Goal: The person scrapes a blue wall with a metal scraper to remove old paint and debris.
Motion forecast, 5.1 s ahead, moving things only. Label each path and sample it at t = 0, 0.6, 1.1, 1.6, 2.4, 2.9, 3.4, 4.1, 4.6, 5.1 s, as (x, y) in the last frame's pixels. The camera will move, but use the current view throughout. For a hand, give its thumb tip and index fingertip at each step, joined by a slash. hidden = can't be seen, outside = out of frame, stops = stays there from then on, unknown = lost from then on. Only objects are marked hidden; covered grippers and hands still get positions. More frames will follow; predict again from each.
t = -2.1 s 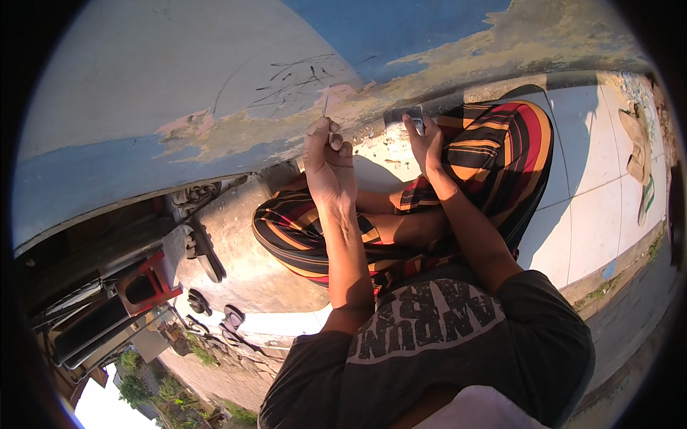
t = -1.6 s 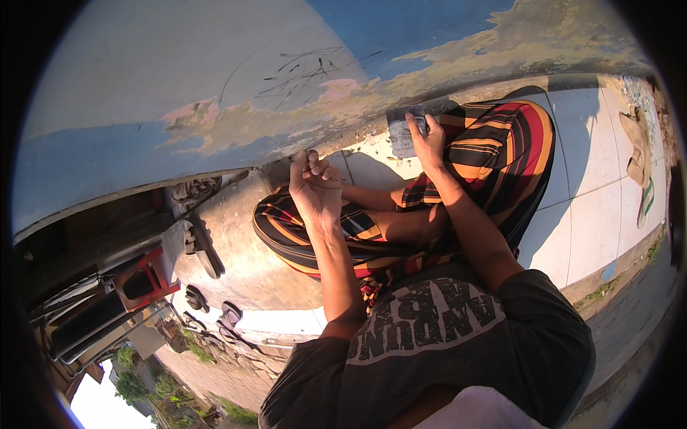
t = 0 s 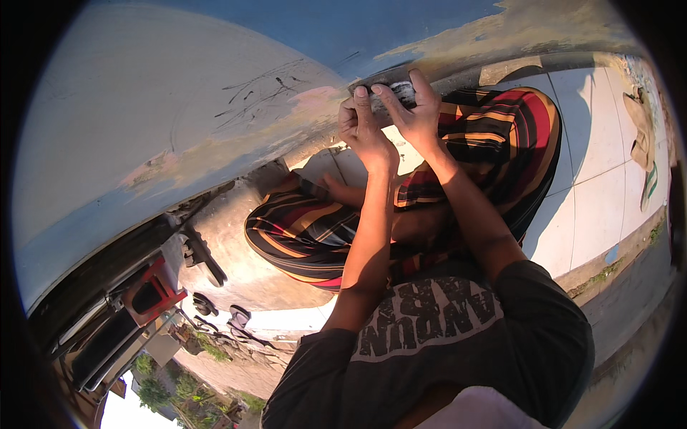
flat metal scraper: (391, 97) (384, 96) (387, 94) (389, 91) (391, 93) (392, 94) (392, 90) (377, 150) (413, 126) (410, 85)
left hand: (357, 90)/(369, 104) (353, 91)/(366, 105) (356, 93)/(367, 106) (354, 90)/(369, 102) (357, 86)/(370, 100) (357, 90)/(370, 104) (357, 85)/(372, 100) (353, 123)/(359, 139) (323, 132)/(328, 136) (325, 132)/(323, 133)
right hand: (378, 85)/(392, 83) (370, 89)/(379, 79) (373, 90)/(384, 82) (373, 86)/(381, 81) (374, 85)/(382, 76) (374, 90)/(383, 80) (372, 84)/(381, 77) (374, 174)/(365, 136) (418, 127)/(407, 110) (418, 88)/(392, 71)

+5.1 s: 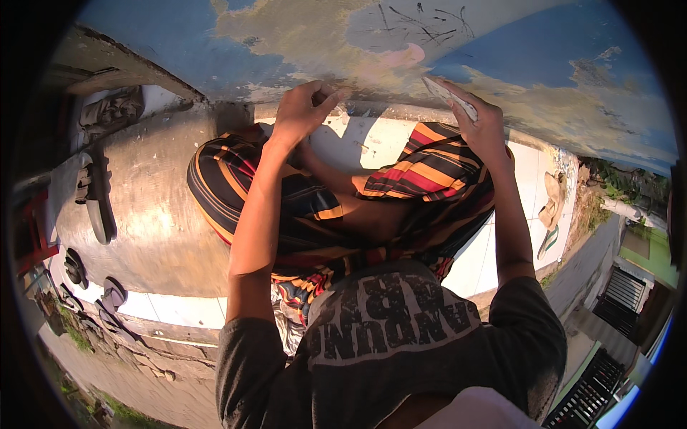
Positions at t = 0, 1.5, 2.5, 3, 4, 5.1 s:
flat metal scraper: (449, 98) (438, 85) (425, 80) (412, 76) (463, 68) (449, 69)
right hand: (451, 102)/(443, 82) (440, 91)/(431, 70) (427, 80)/(416, 62) (417, 76)/(407, 59) (462, 69)/(445, 48) (455, 69)/(439, 48)

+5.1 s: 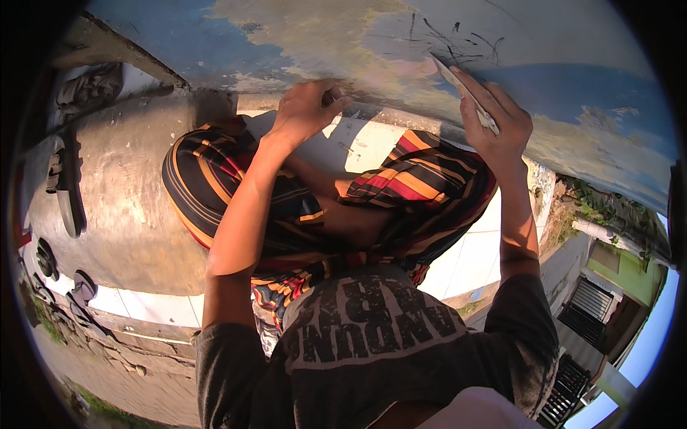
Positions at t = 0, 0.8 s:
flat metal scraper: (464, 92) (437, 104)
left hand: (348, 101)/(335, 101) (390, 99)/(383, 100)
right hand: (468, 92)/(459, 69) (439, 106)/(442, 95)

